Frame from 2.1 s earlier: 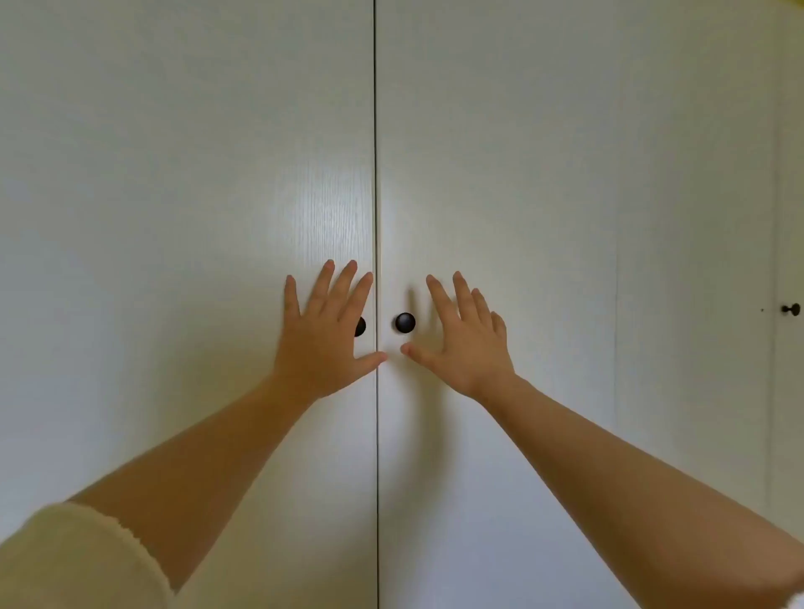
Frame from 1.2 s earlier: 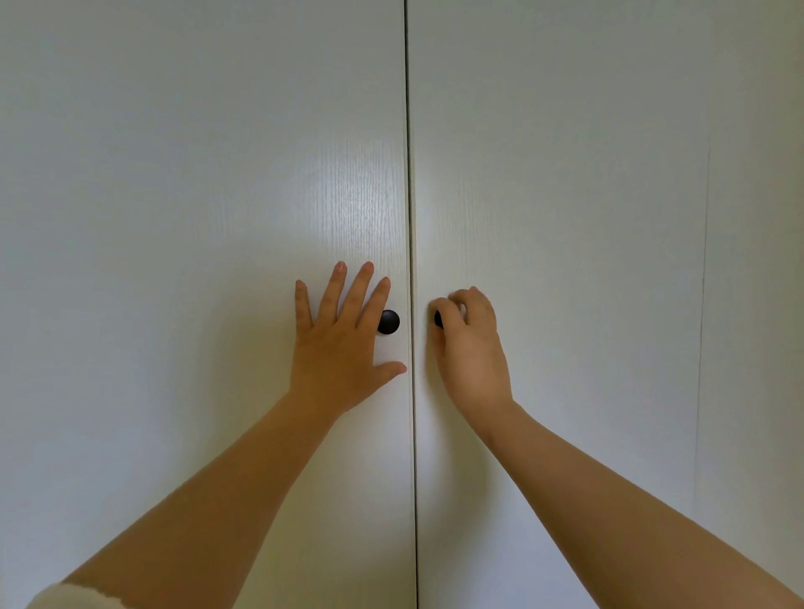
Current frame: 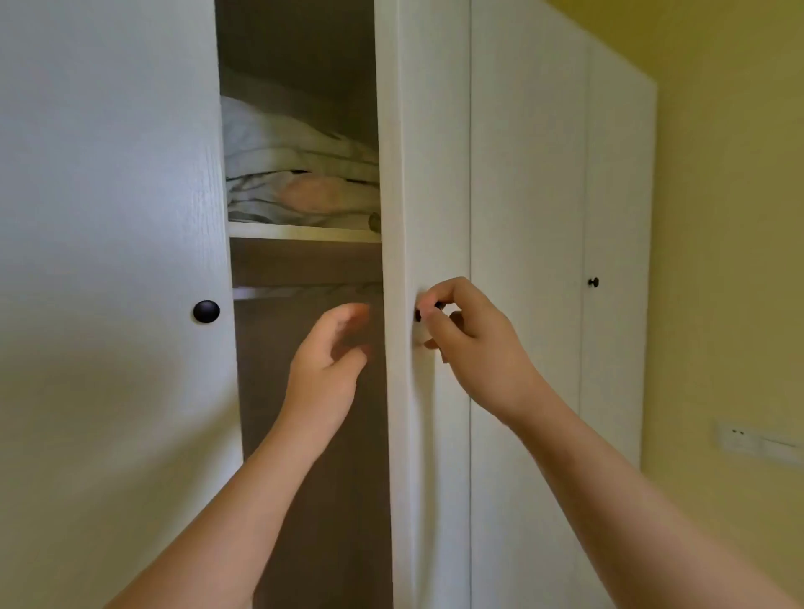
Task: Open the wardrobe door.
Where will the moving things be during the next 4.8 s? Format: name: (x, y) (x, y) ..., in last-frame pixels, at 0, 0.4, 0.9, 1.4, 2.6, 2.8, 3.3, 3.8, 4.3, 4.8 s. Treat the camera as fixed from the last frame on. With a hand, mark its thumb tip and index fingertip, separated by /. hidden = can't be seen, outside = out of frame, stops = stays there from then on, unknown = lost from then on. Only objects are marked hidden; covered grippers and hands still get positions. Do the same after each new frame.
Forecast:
white wardrobe door with black knob: (430, 301) (533, 302) (573, 295) (421, 9) stops
white wardrobe door with black knob: (111, 301) (111, 301) (111, 301) (111, 301) (111, 301) outside outside outside hidden hidden
left hand: (360, 348)/(375, 302) (567, 351)/(555, 295) (667, 365)/(638, 304) (584, 354)/(589, 309) (206, 314)/(201, 294) (204, 300)/(203, 292) (125, 348)/(146, 332) unknown
right hand: (423, 301)/(417, 311) (623, 303)/(597, 296) (751, 294)/(723, 315) (737, 301)/(758, 265) (265, 345)/(263, 304) (273, 351)/(270, 309) (195, 340)/(179, 299) unknown

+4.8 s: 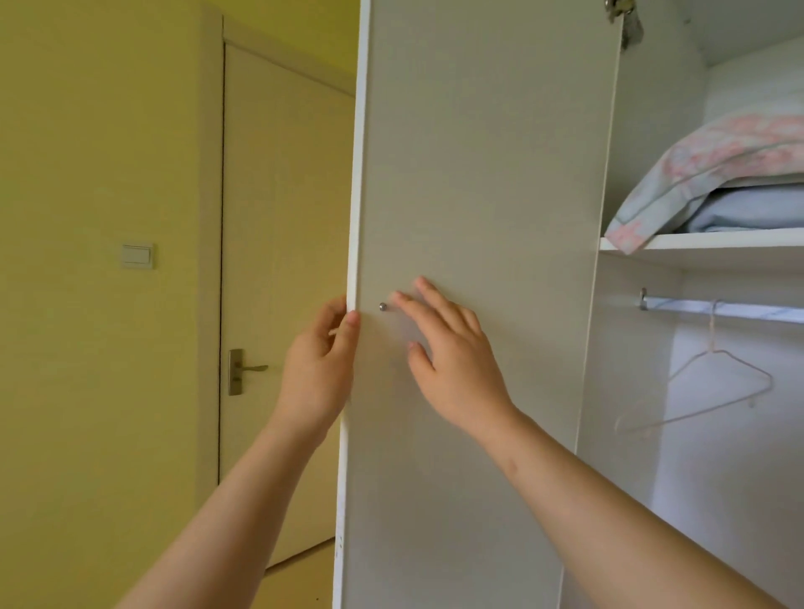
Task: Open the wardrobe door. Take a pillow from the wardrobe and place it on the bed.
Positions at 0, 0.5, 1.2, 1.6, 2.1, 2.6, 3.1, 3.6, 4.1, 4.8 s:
white wardrobe door with black knob: (475, 301) (693, 57) stops
pale blue floral pillow: (729, 153) (729, 153) (729, 153) (729, 153) outside outside outside outside outside outside
left hand: (352, 307)/(364, 291) (544, 261)/(554, 228) outside outside outside outside outside outside outside outside
right hand: (414, 338)/(392, 288) (593, 272)/(571, 262) outside outside outside outside outside outside outside outside

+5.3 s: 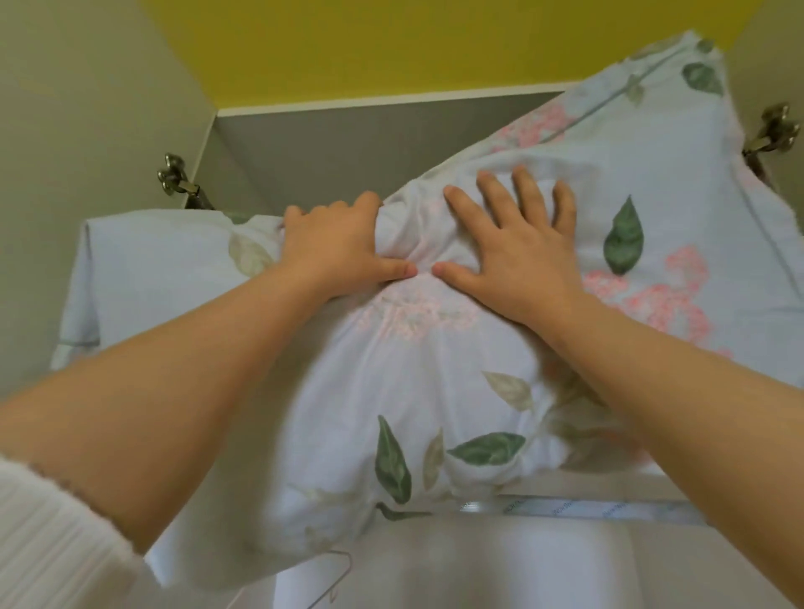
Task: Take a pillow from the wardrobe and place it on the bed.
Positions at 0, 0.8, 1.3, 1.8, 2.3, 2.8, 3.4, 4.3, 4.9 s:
pale blue floral pillow: (440, 333) outside hidden hidden hidden hidden hidden hidden hidden
left hand: (417, 260)/(372, 211) (350, 373)/(275, 358) outside unknown
right hand: (434, 262)/(449, 180) (373, 374)/(473, 298) outside unknown

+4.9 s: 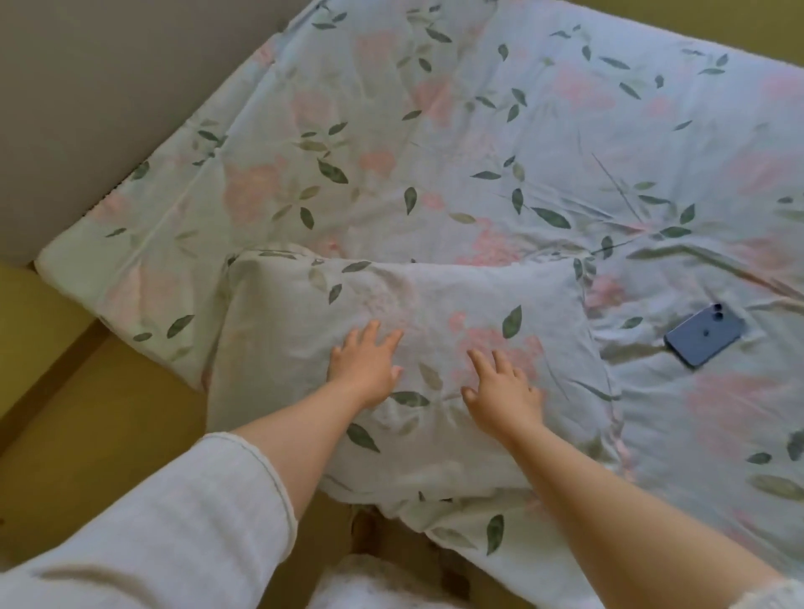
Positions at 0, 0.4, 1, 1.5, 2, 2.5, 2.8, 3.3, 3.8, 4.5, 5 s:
pale blue floral pillow: (415, 374) (404, 364) (410, 374) (408, 375) (420, 358) (283, 217) (185, 155) (149, 128) (157, 173) (169, 186) (194, 203)
left hand: (401, 361)/(398, 322) (385, 332)/(344, 299) (373, 345)/(319, 324) (349, 350)/(343, 359) (323, 324)/(321, 341) (152, 182)/(145, 205) (77, 149)/(63, 160) (80, 150)/(100, 168) (113, 190)/(111, 194) (18, 233)/(16, 232) (24, 288)/(33, 301)
right hand: (466, 379)/(471, 341) (458, 344)/(495, 326) (456, 358)/(501, 344) (472, 357)/(483, 358) (479, 333)/(479, 340) (368, 148)/(367, 169) (252, 77)/(252, 101) (171, 47)/(185, 63) (188, 142)/(194, 133) (218, 169)/(264, 190) (214, 196)/(258, 219)

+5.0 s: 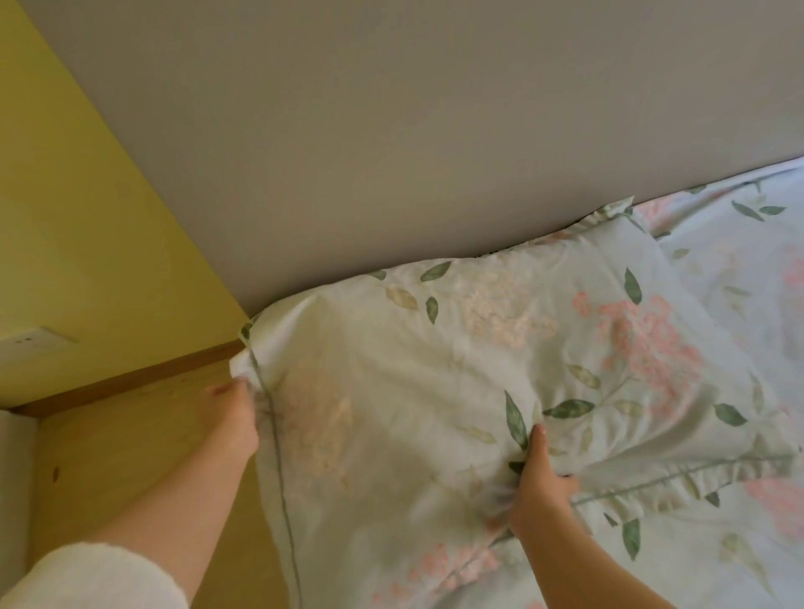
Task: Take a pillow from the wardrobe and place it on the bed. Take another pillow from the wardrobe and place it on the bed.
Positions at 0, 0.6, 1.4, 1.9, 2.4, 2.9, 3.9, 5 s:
left hand: (246, 375)/(241, 384) (343, 360)/(310, 351) outside/(473, 584) unknown
right hand: (541, 425)/(561, 475) (506, 438)/(518, 445) outside unknown

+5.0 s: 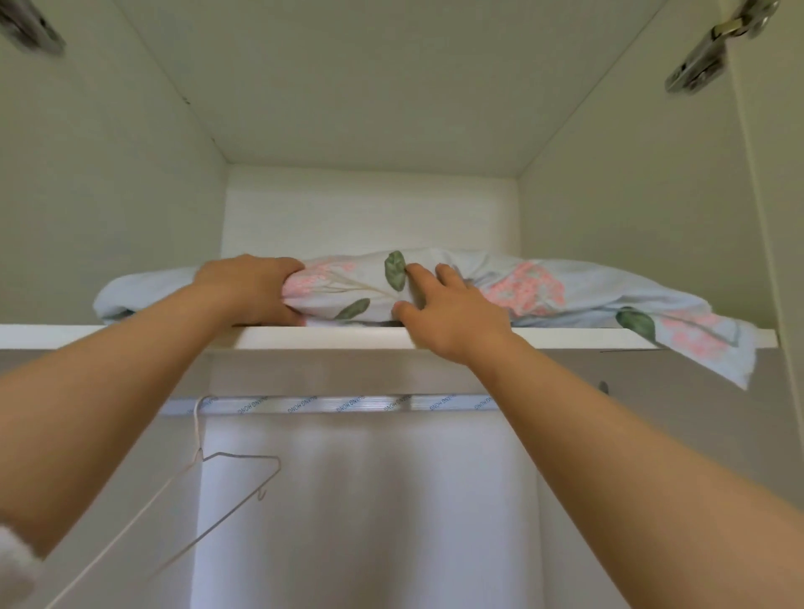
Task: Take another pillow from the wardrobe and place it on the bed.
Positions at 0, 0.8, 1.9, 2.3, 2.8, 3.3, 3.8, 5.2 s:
pale blue floral pillow: (408, 289) (360, 282) (366, 350) (335, 393) (368, 408) (364, 404) (399, 399) outside
left hand: (310, 314)/(300, 279) (294, 340)/(311, 242) (343, 268)/(315, 257) (309, 308)/(275, 336) (347, 247)/(310, 230) (321, 237)/(290, 271) (396, 235)/(310, 184) (226, 468)/(233, 422)
right hand: (399, 297)/(407, 259) (418, 302)/(430, 269) (552, 320)/(522, 329) (382, 252)/(381, 226) (407, 254)/(423, 241) (438, 241)/(440, 281) (460, 298)/(484, 338) (449, 448)/(486, 404)

